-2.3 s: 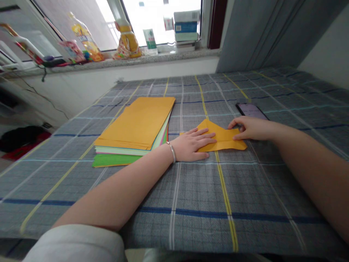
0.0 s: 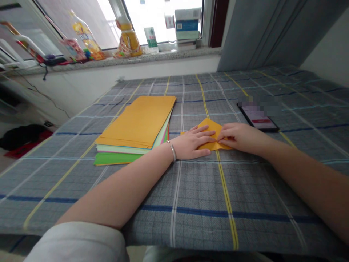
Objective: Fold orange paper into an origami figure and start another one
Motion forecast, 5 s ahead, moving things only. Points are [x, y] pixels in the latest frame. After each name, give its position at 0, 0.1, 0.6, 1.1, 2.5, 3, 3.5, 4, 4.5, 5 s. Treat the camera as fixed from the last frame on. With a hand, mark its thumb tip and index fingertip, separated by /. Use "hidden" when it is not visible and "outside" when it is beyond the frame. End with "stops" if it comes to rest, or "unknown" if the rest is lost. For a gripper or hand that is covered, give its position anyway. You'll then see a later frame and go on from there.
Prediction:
left hand: [210, 154]/[215, 141] [209, 152]/[213, 142] [195, 144]/[192, 145] [187, 134]/[181, 138] [204, 138]/[202, 117] [208, 142]/[212, 142] [207, 144]/[213, 142] [203, 143]/[205, 144] [185, 144]/[187, 147] [179, 140]/[178, 144]
right hand: [221, 139]/[219, 143] [219, 140]/[217, 144] [219, 140]/[215, 143] [218, 140]/[215, 142] [215, 137]/[213, 116] [222, 139]/[216, 143] [234, 137]/[229, 144] [246, 136]/[244, 145] [248, 137]/[244, 144] [248, 133]/[247, 139]

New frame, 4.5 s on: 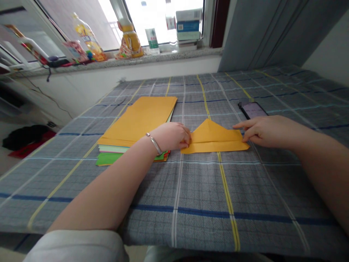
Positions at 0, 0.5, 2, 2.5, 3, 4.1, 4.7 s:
folded orange paper: [213, 138] [212, 139] [216, 132] [218, 135] [215, 136] [211, 126] [209, 125]
left hand: [186, 144]/[188, 148] [180, 141]/[179, 144] [207, 149]/[212, 128] [204, 146]/[214, 130] [204, 138]/[213, 133] [213, 144]/[214, 138] [202, 137]/[203, 138]
right hand: [249, 137]/[245, 145] [250, 133]/[248, 140] [226, 128]/[226, 129] [225, 133]/[225, 132] [218, 135]/[219, 136] [216, 136]/[210, 134] [227, 124]/[220, 126]

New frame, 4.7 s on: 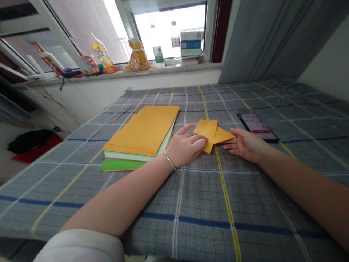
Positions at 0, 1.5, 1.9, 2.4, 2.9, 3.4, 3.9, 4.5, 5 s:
folded orange paper: [210, 134] [215, 125] [213, 145] [213, 150] [211, 149] [211, 144] stops
left hand: [203, 146]/[204, 146] [190, 130]/[192, 127] [192, 140]/[195, 136] [193, 145]/[198, 141] [204, 166]/[207, 151] [203, 156]/[199, 154] [200, 147]/[195, 148] [199, 146]/[192, 147] [197, 145]/[193, 144]
right hand: [228, 133]/[221, 135] [234, 128]/[232, 128] [231, 141]/[233, 145] [231, 142]/[231, 140] [223, 166]/[216, 155] [225, 153]/[227, 158] [223, 144]/[225, 145] stops

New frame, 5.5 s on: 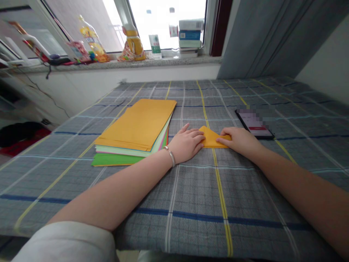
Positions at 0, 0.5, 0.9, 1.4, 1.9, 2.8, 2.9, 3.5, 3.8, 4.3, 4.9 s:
left hand: [203, 145]/[205, 140] [208, 163]/[214, 144] unknown
right hand: [217, 139]/[221, 140] [218, 138]/[223, 140] [228, 141]/[228, 139] [231, 144]/[231, 141] [221, 144]/[230, 140] [222, 147]/[230, 140] [223, 148]/[231, 140] [230, 148]/[232, 141] [231, 145]/[231, 137] [230, 146]/[233, 140] [232, 149]/[244, 151]

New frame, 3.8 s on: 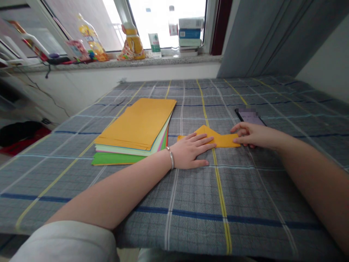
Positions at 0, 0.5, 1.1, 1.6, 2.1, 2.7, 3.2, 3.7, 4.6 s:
left hand: [209, 164]/[216, 145] [209, 164]/[216, 145] [206, 150]/[211, 139] [209, 160]/[216, 145] [209, 162]/[216, 144] [208, 160]/[215, 148] [195, 152]/[197, 151] [181, 146]/[178, 145] [208, 142]/[204, 141]
right hand: [231, 144]/[231, 136] [229, 145]/[232, 139] [232, 149]/[243, 150] [232, 150]/[246, 149] [237, 145]/[242, 143] [217, 145]/[219, 144] [217, 145]/[218, 144] [218, 145]/[219, 145] [212, 139]/[212, 141]

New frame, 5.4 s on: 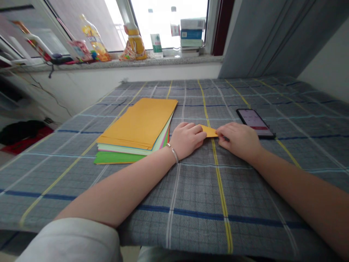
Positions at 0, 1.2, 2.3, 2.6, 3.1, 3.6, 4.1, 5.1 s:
folded orange paper: [209, 132] [209, 132] [209, 130] [211, 129] [211, 131] [213, 131] [217, 126] [215, 135]
left hand: [204, 138]/[202, 138] [202, 137]/[201, 137] [192, 135]/[193, 133] [188, 134]/[188, 132] [190, 132]/[187, 127] [195, 136]/[195, 121] [190, 132]/[198, 122] [202, 145]/[203, 137]
right hand: [221, 135]/[218, 137] [218, 137]/[216, 137] [223, 136]/[223, 138] [227, 135]/[226, 137] [222, 139]/[224, 139] [224, 137]/[224, 122] [231, 130]/[225, 123] [215, 150]/[214, 148]

